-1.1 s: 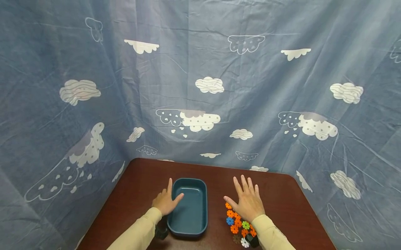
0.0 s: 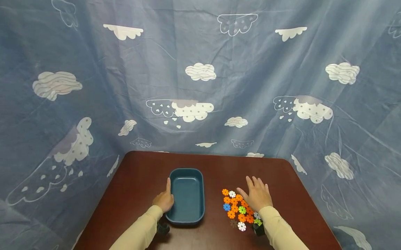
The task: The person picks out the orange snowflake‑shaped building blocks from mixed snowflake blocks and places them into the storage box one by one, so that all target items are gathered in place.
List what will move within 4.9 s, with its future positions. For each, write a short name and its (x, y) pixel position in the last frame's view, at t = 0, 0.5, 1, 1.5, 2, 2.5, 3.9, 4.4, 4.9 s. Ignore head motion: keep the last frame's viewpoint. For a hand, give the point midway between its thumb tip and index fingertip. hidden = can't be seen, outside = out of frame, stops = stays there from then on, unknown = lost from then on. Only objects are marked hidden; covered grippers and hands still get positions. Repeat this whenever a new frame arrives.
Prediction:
orange snowflake block: (249, 210) (249, 210) (249, 210) (249, 208) (243, 197) (219, 183) (173, 216) stops
right hand: (252, 186) (261, 208) (259, 213) (259, 212) (253, 197) (229, 182) (186, 213) (191, 192) (236, 178)

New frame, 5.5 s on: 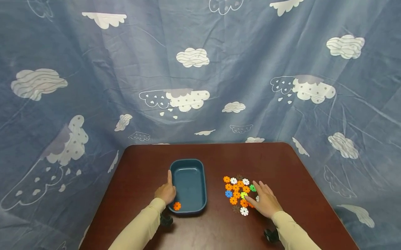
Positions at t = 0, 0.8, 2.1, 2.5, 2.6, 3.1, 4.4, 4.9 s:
orange snowflake block: (251, 204) (251, 204) (249, 203) (250, 203) (250, 203) (250, 202) (190, 180) (177, 195)
right hand: (258, 192) (261, 205) (260, 205) (257, 206) (257, 205) (259, 205) (197, 179) (185, 195)

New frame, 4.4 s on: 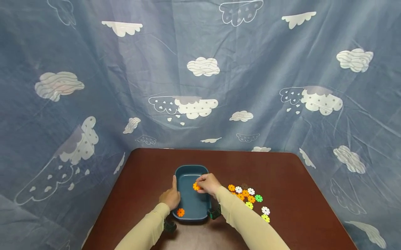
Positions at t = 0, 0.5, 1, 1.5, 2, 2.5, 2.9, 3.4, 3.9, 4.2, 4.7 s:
orange snowflake block: (197, 186) (183, 201) (181, 206) stops
orange snowflake block: (231, 187) (231, 187) (231, 187) (231, 187) (231, 187) (231, 187) (231, 187) (229, 190) (227, 189) (227, 187) (238, 176)
right hand: (204, 185) (191, 202) (193, 202) (221, 170) (241, 182) (240, 189) (240, 190) (239, 194) (237, 192) (237, 189) (248, 176)

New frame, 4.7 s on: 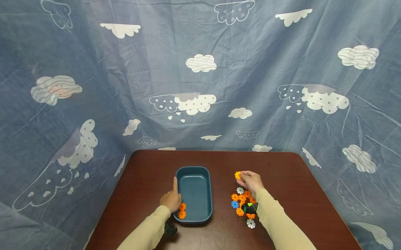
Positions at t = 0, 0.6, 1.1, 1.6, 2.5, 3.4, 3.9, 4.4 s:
orange snowflake block: (238, 175) (207, 170) (188, 191) (182, 199) stops
orange snowflake block: (253, 200) (253, 200) (253, 200) (253, 200) (253, 200) (252, 199) (252, 199) (254, 190)
right hand: (248, 175) (216, 171) (196, 192) (194, 196) (261, 198) (262, 204) (263, 202) (262, 191)

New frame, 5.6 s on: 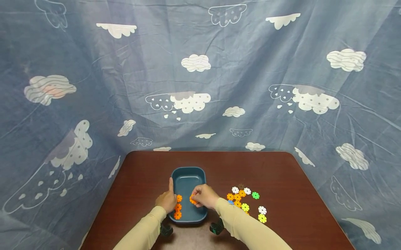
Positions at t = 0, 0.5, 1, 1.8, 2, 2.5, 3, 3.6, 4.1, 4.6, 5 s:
orange snowflake block: (194, 200) (186, 210) stops
orange snowflake block: (245, 213) (245, 213) (245, 213) (245, 213) (245, 213) (245, 213) (246, 214) (255, 203) (248, 185) (222, 175) (199, 181)
right hand: (199, 201) (193, 211) (195, 212) (240, 193) (254, 208) (255, 218) (258, 216) (263, 209) (257, 184) (230, 174) (206, 181)

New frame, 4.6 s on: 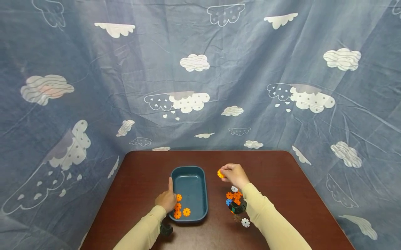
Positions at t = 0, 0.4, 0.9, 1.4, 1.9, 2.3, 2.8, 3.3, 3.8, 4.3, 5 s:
orange snowflake block: (221, 174) (199, 180) (186, 195) (185, 201) stops
orange snowflake block: (241, 191) (241, 191) (241, 191) (241, 191) (241, 191) (241, 191) (241, 191) (240, 189) (240, 196) (247, 193) (235, 175)
right hand: (229, 173) (205, 180) (195, 196) (195, 199) (207, 175) (244, 183) (248, 191) (248, 191) (249, 198) (255, 193) (242, 175)

